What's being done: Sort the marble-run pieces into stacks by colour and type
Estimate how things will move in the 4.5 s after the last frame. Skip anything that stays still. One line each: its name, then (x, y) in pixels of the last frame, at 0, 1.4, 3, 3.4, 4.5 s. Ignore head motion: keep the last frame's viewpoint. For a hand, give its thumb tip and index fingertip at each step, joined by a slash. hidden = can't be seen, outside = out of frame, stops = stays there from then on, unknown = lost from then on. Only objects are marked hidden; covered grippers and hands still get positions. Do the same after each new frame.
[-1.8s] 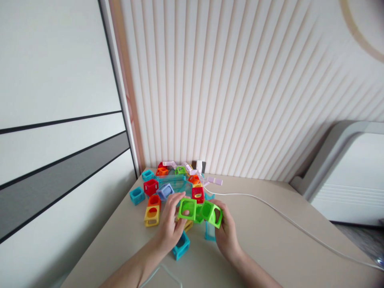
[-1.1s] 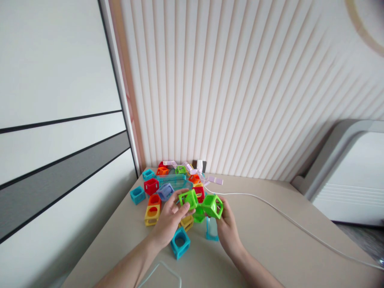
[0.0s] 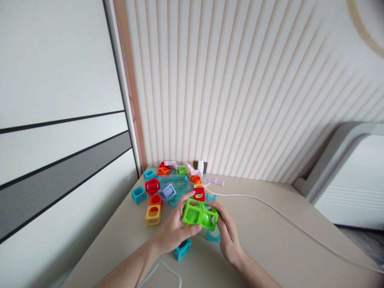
green cube block: (193, 212) (205, 216) (200, 224) (199, 223) (201, 219)
green cube block: (209, 218) (219, 222) (212, 225) stops
green cube block: (182, 170) (182, 170) (182, 168) (183, 166) (189, 159)
left hand: (200, 226)/(194, 192) (181, 167)/(179, 165) (183, 167)/(181, 165) (184, 164)/(181, 166) (185, 154)/(185, 155)
right hand: (218, 216)/(209, 206) (216, 228)/(215, 205) (207, 241)/(208, 211) (207, 238)/(207, 210) (209, 231)/(207, 207)

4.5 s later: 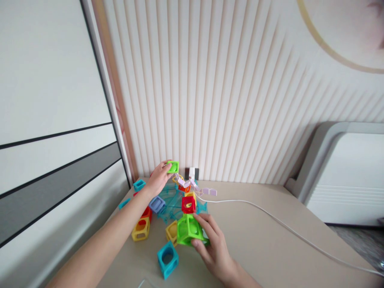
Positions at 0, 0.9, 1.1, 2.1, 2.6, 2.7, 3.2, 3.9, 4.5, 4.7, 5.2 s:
green cube block: (186, 230) (204, 205) (201, 207) (186, 206) (187, 212) (187, 213) (185, 207) (184, 210) (184, 208) (171, 198) (176, 201)
green cube block: (199, 232) (211, 220) (209, 222) (199, 217) (202, 215) (202, 215) (200, 206) (199, 207) (199, 206) (185, 191) (189, 196)
green cube block: (173, 167) (183, 212) (183, 214) (176, 221) (182, 234) (183, 235) (185, 227) (186, 230) (185, 229) (178, 213) (182, 217)
left hand: (171, 162)/(174, 163) (184, 217)/(183, 200) (185, 219)/(184, 202) (179, 215)/(180, 206) (182, 219)/(191, 217) (182, 220)/(192, 219) (180, 215)/(188, 210) (180, 217)/(188, 209) (180, 220)/(186, 209) (172, 207)/(178, 198) (175, 209)/(181, 199)
right hand: (194, 241)/(193, 216) (211, 209)/(209, 207) (208, 213)/(206, 209) (198, 227)/(206, 204) (205, 218)/(207, 201) (206, 217)/(207, 200) (199, 221)/(203, 199) (194, 226)/(195, 211) (198, 223)/(204, 199) (199, 217)/(196, 210) (190, 230)/(188, 230)

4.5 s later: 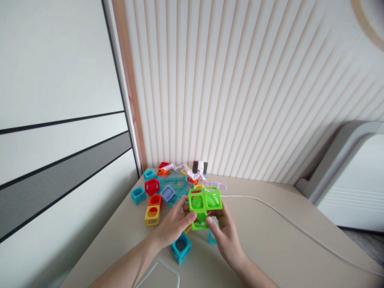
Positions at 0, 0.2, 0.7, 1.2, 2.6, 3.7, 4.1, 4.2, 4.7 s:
green cube block: (197, 199) (185, 189) (189, 192) (189, 193) (188, 197) (185, 194) (184, 192) (184, 192) (190, 193)
green cube block: (213, 198) (199, 183) (202, 188) (202, 189) (204, 195) (200, 187) (198, 186) (198, 186) (204, 189)
green cube block: (199, 219) (191, 204) (195, 208) (194, 209) (193, 216) (192, 211) (190, 209) (191, 208) (194, 210)
green cube block: (200, 218) (200, 218) (201, 219) (203, 220) (210, 211) (212, 200) (207, 201) (207, 201) (208, 205)
left hand: (195, 210)/(199, 200) (187, 197)/(191, 189) (189, 200)/(193, 191) (187, 200)/(191, 190) (184, 205)/(190, 193) (185, 202)/(191, 192) (184, 201)/(190, 192) (184, 201)/(189, 191) (190, 202)/(191, 195)
right hand: (211, 215)/(217, 193) (212, 209)/(208, 202) (201, 221)/(199, 221) (207, 216)/(203, 216) (215, 204)/(211, 206) (215, 206)/(212, 194) (211, 210)/(207, 198) (211, 210)/(210, 196) (211, 210)/(212, 194)

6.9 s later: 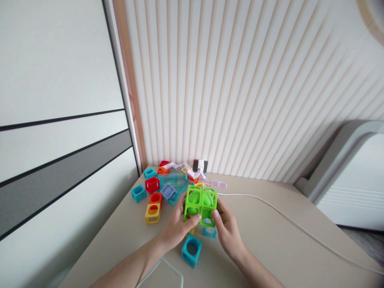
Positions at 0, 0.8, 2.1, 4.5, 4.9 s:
green cube block: (194, 197) (191, 199) (195, 196) (191, 195) (202, 203)
green cube block: (209, 198) (206, 202) (210, 198) (205, 190) (212, 193)
green cube block: (208, 216) (205, 220) (208, 215) (205, 206) (209, 208)
left hand: (201, 214)/(196, 191) (201, 214)/(195, 196) (186, 196)/(196, 191) (186, 200)/(191, 196) (193, 215)/(197, 199)
right hand: (212, 211)/(209, 194) (209, 214)/(203, 202) (216, 205)/(204, 204) (202, 223)/(215, 195) (200, 223)/(217, 194)

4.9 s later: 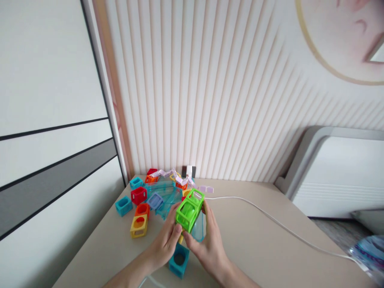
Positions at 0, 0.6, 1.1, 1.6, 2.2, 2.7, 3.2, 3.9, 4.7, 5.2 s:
green cube block: (187, 210) (254, 180) (250, 175) (251, 175) (249, 177) stops
green cube block: (196, 199) (262, 181) (257, 176) stops
green cube block: (184, 222) (251, 185) (247, 179) (249, 180) (247, 182) stops
green cube block: (193, 214) (260, 187) (254, 181) stops
teal cube block: (179, 260) (179, 260) (179, 260) (179, 260) (179, 260) (179, 260) (179, 260) (184, 245) (189, 230) (170, 209)
yellow cube block: (181, 238) (181, 238) (181, 238) (181, 238) (181, 238) (181, 238) (180, 225) (185, 229) (202, 218) (188, 231)
left hand: (180, 223)/(184, 206) (180, 225)/(188, 220) unknown
right hand: (186, 230)/(203, 199) (248, 183)/(264, 181) (245, 180)/(259, 180) (247, 183)/(261, 180) (215, 209)/(211, 202) (194, 247)/(189, 236) (187, 245)/(173, 238) (188, 241)/(182, 238) (200, 228)/(201, 226) (191, 242)/(188, 238)

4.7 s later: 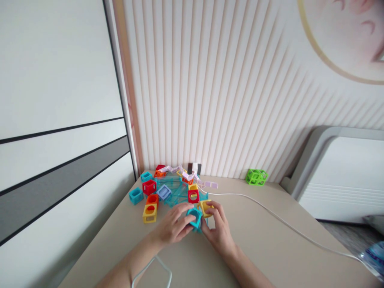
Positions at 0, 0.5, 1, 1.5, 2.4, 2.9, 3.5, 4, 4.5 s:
teal cube block: (194, 218) (177, 199) (183, 209) (190, 219) (198, 211) (197, 211) (205, 202) (209, 190) (200, 201)
teal cube block: (136, 195) (136, 195) (136, 195) (136, 195) (137, 194) (137, 194) (160, 179) (185, 201) (190, 209)
yellow cube block: (206, 209) (193, 220) (188, 228) stops
left hand: (189, 224)/(194, 219) (173, 204)/(174, 201) (183, 214)/(179, 200) (187, 236)/(189, 209) (141, 190)/(142, 186) (141, 191)/(137, 192) (165, 178)/(159, 172) (192, 212)/(189, 195) (199, 218)/(192, 196)
right hand: (204, 217)/(205, 215) (196, 229)/(194, 224) (189, 231)/(186, 222) (195, 231)/(193, 217) (201, 221)/(201, 208) (201, 221)/(201, 208) (208, 209)/(210, 198) (212, 194)/(214, 187) (202, 212)/(206, 199)

